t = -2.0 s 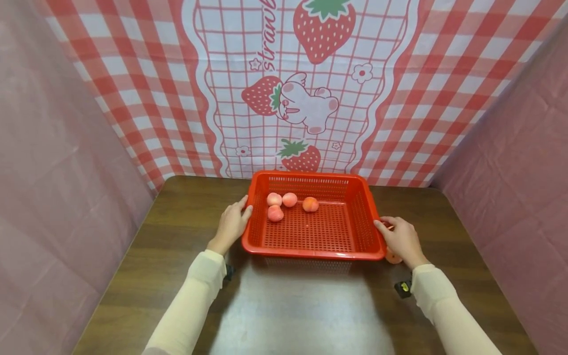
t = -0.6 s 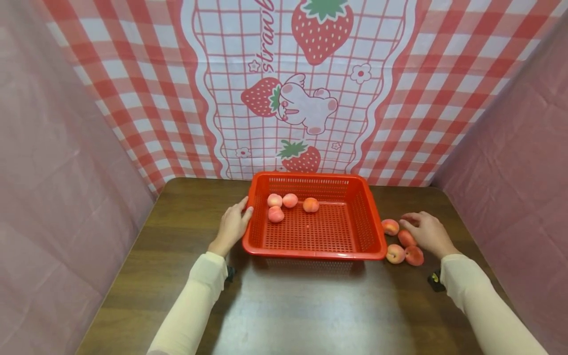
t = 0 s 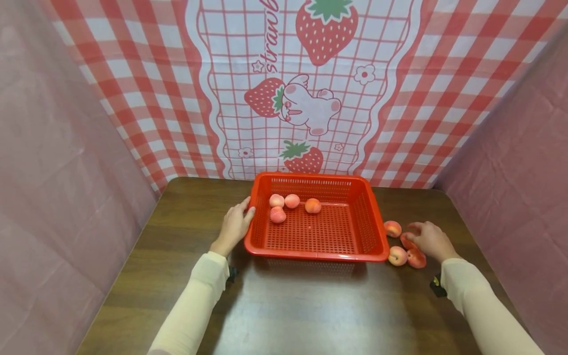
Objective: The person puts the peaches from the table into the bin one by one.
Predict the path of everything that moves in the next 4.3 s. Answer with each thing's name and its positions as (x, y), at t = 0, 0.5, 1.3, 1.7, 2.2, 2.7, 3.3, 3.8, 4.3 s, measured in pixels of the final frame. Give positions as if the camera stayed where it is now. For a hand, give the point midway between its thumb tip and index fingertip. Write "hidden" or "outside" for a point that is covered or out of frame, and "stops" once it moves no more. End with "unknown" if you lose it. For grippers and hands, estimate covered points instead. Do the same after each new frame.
pink peach: (408, 241) (409, 240) (408, 239) (411, 237) (413, 232) (414, 226) (409, 214) (405, 206) (399, 198)
right hand: (409, 232) (412, 237) (410, 236) (412, 234) (414, 227) (415, 220) (411, 208) (408, 200) (401, 193)

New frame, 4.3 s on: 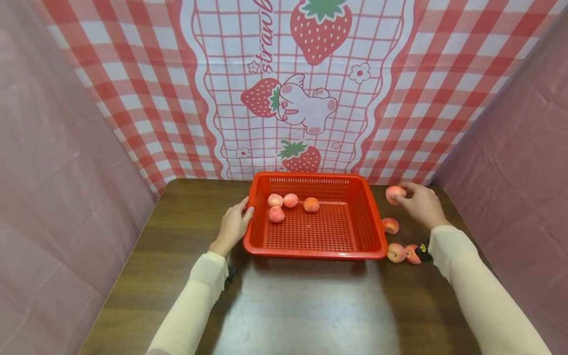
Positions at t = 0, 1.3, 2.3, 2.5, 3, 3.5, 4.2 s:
pink peach: (396, 195) (353, 186) (335, 200) (333, 203) stops
right hand: (399, 190) (358, 182) (338, 195) (335, 198) (333, 199) (338, 199) (342, 191)

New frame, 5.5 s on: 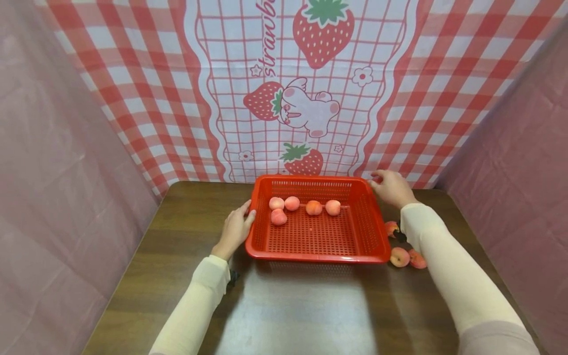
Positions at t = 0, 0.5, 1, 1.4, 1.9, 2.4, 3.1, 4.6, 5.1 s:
red-orange peach: (391, 229) (391, 229) (391, 229) (391, 229) (392, 229) (392, 230) (392, 231) (401, 205) (396, 189)
right hand: (374, 179) (387, 187) (391, 201) (393, 214) (394, 222) (394, 227) (393, 229) (404, 201) (399, 186)

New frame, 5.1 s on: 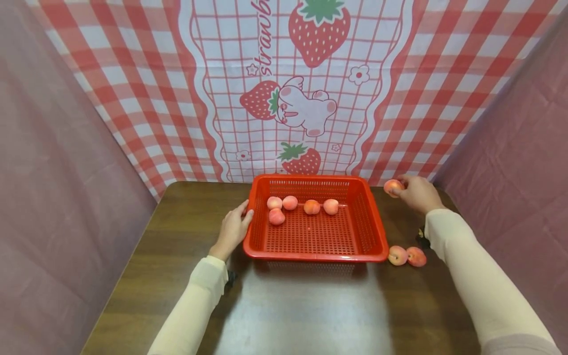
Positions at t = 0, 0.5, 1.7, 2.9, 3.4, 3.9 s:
red-orange peach: (393, 187) (388, 181) (361, 176) (333, 188) (324, 196) (317, 203)
right hand: (397, 184) (391, 178) (364, 172) (337, 183) (327, 192) (319, 200)

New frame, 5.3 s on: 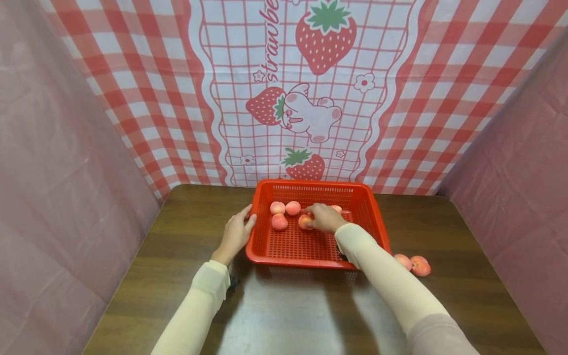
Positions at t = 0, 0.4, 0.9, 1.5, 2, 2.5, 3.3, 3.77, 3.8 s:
right hand: (308, 218) (310, 220) (315, 215) (331, 201) (350, 193) (368, 193) (386, 211) (389, 225) (390, 226)

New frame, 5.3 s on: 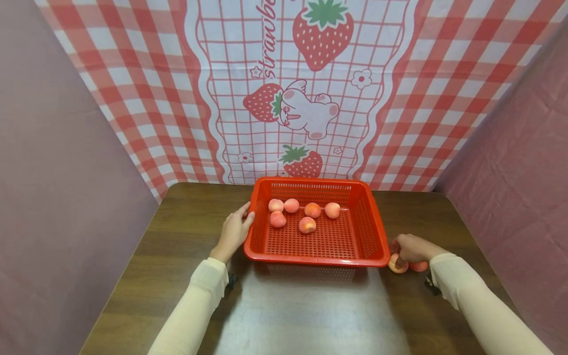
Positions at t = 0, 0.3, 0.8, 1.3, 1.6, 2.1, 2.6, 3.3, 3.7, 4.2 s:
yellowish-pink peach: (399, 263) (398, 263) (399, 250) (403, 226) (400, 212) (393, 201) (380, 192) (356, 190) (344, 198) (336, 206)
right hand: (400, 260) (400, 260) (402, 248) (404, 226) (402, 210) (394, 198) (382, 190) (359, 187) (346, 194) (338, 203)

